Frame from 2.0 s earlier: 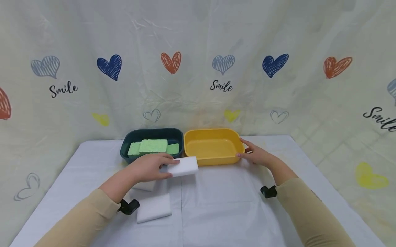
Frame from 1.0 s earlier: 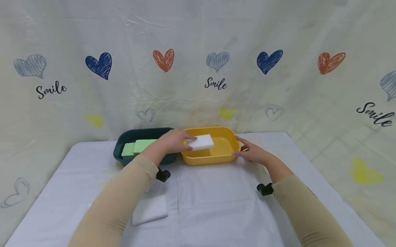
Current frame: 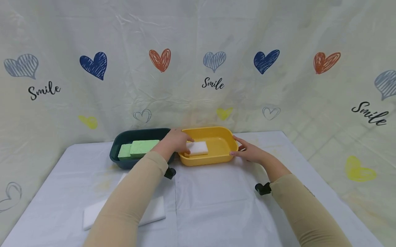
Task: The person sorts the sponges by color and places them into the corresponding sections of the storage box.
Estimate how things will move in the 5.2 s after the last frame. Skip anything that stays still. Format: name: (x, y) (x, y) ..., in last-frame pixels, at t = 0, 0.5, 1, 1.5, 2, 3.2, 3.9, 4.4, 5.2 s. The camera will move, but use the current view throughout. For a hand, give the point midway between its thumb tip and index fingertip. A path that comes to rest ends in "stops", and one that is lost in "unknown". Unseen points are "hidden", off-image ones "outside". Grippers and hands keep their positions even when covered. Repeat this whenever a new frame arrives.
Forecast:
white sponge: (125, 178) (125, 178) (125, 178) (125, 178) (125, 178) (130, 185) (131, 182) (144, 176) (184, 152)
left hand: (197, 148) (197, 143) (189, 145) (164, 163) (137, 180) (129, 184) (130, 181) (141, 177) (180, 156)

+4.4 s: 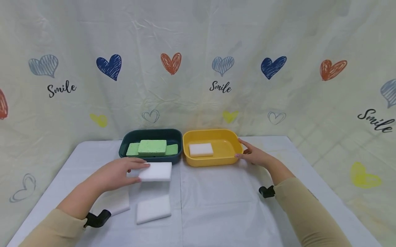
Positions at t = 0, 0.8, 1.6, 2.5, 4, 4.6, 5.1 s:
white sponge: (155, 172) (191, 152) (223, 146) stops
left hand: (150, 174) (187, 156) (220, 149) (223, 149) (199, 148) (178, 165) (158, 185)

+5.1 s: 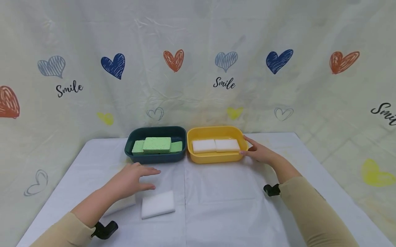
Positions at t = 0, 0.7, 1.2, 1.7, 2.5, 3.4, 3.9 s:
white sponge: (158, 204) (158, 204) (156, 202) (158, 199) (182, 169) (216, 142) (230, 142)
left hand: (162, 182) (154, 206) (154, 210) (156, 204) (179, 174) (215, 146) (229, 145)

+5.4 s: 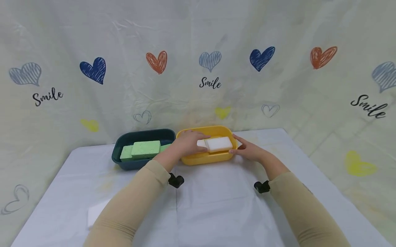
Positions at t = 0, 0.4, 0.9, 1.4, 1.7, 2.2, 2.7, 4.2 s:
white sponge: (101, 211) (101, 211) (101, 211) (101, 211) (101, 211) (99, 209) (100, 204) (176, 143)
left hand: (215, 144) (200, 148) (164, 167) (126, 196) (109, 207) (101, 218) (100, 214) (176, 147)

